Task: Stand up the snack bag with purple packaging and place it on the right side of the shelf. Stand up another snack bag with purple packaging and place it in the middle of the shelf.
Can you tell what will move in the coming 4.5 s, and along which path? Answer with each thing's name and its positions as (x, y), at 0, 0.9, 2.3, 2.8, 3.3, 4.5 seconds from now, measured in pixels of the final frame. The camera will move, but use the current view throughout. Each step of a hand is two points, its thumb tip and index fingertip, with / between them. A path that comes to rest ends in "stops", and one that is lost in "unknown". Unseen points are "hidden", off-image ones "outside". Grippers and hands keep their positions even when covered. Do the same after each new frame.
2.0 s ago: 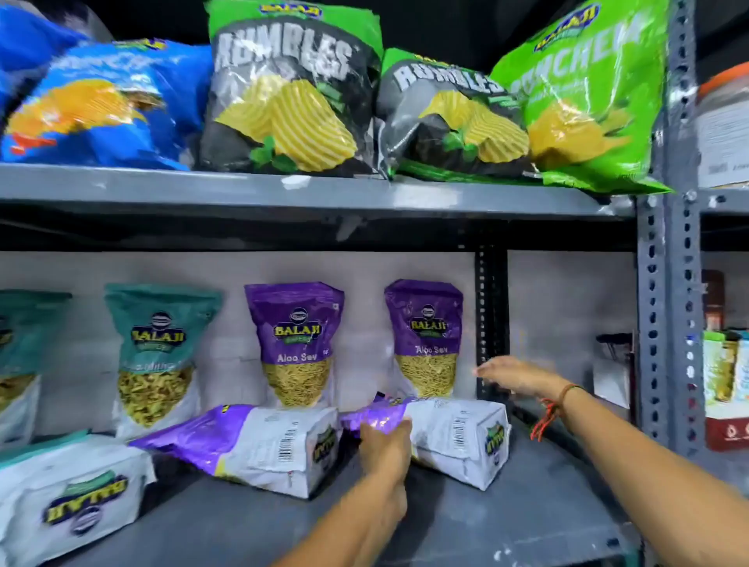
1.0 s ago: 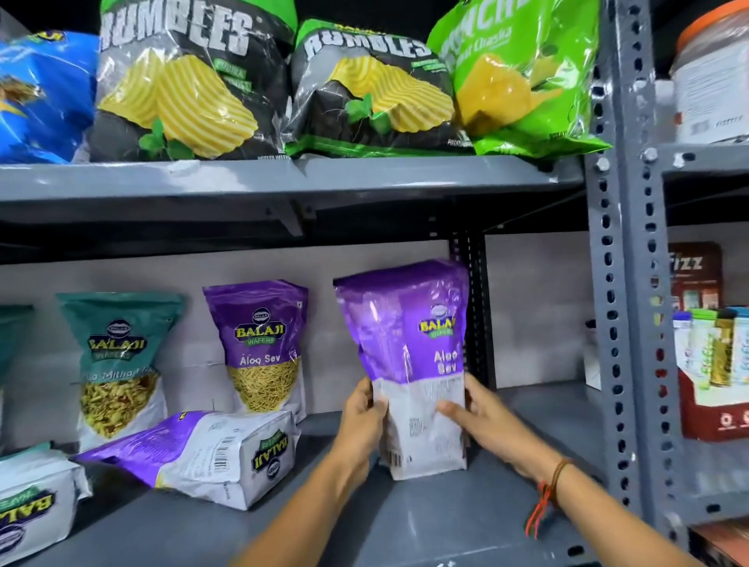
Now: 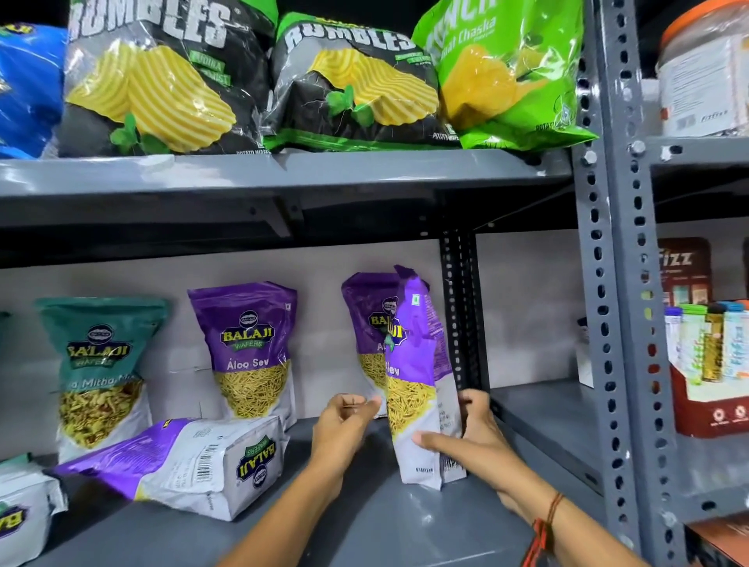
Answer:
purple Aloo Sev snack bag: (419, 380) (420, 367) (459, 360) stops
purple Aloo Sev snack bag: (187, 464) (187, 464) (192, 361) (229, 391) (219, 397) (234, 387)
left hand: (379, 400)/(374, 408) (412, 443)/(395, 420) (173, 402)/(178, 376) (193, 428)/(204, 405) (154, 411)/(193, 438) (187, 448)/(183, 417)
right hand: (416, 443)/(446, 403) (452, 415)/(447, 415) (236, 384)/(234, 376) (245, 445)/(249, 400) (190, 463)/(240, 425) (266, 433)/(293, 389)

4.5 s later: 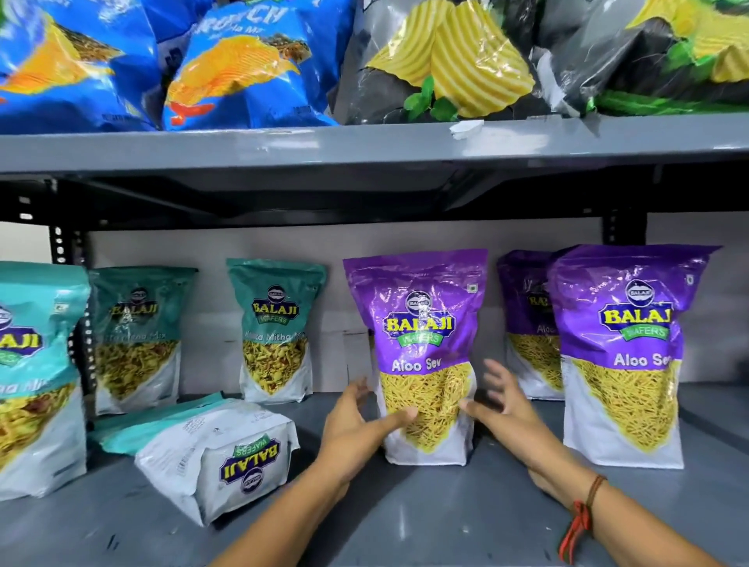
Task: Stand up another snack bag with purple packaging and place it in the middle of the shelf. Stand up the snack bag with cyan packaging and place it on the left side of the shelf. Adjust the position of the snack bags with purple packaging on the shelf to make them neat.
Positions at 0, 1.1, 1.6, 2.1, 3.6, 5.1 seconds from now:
purple Aloo Sev snack bag: (421, 357) (390, 360) (390, 360) (390, 360) (390, 360) (403, 361)
cyan Khatta Mitha Mix snack bag: (205, 454) (241, 378) (261, 371) (269, 381) (262, 364) (224, 370)
left hand: (419, 413)/(378, 380) (176, 398)/(185, 369) (178, 416)/(202, 386) (149, 392)/(190, 419) (210, 460)/(214, 410) (404, 471)/(389, 420)
right hand: (461, 405)/(475, 364) (211, 389)/(218, 388) (219, 450)/(240, 392) (169, 469)/(225, 425) (258, 436)/(265, 414) (432, 431)/(433, 409)

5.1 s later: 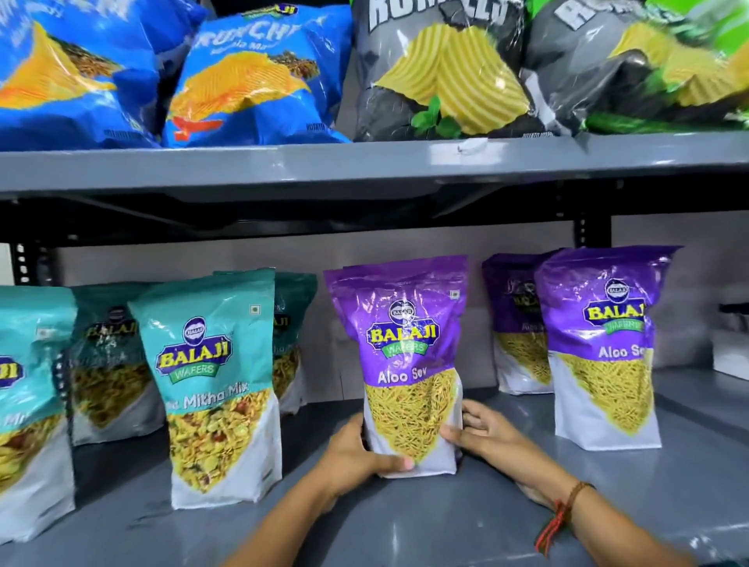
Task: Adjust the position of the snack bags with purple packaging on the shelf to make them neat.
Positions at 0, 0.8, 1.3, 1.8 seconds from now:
purple Aloo Sev snack bag: (606, 347) (590, 351) (560, 353) (556, 356)
left hand: (416, 474)/(394, 425) (610, 419)/(534, 338) (638, 451)/(584, 405) (646, 463)/(552, 403)
right hand: (439, 433)/(436, 411) (646, 354)/(676, 334) (640, 435)/(627, 390) (661, 443)/(624, 384)

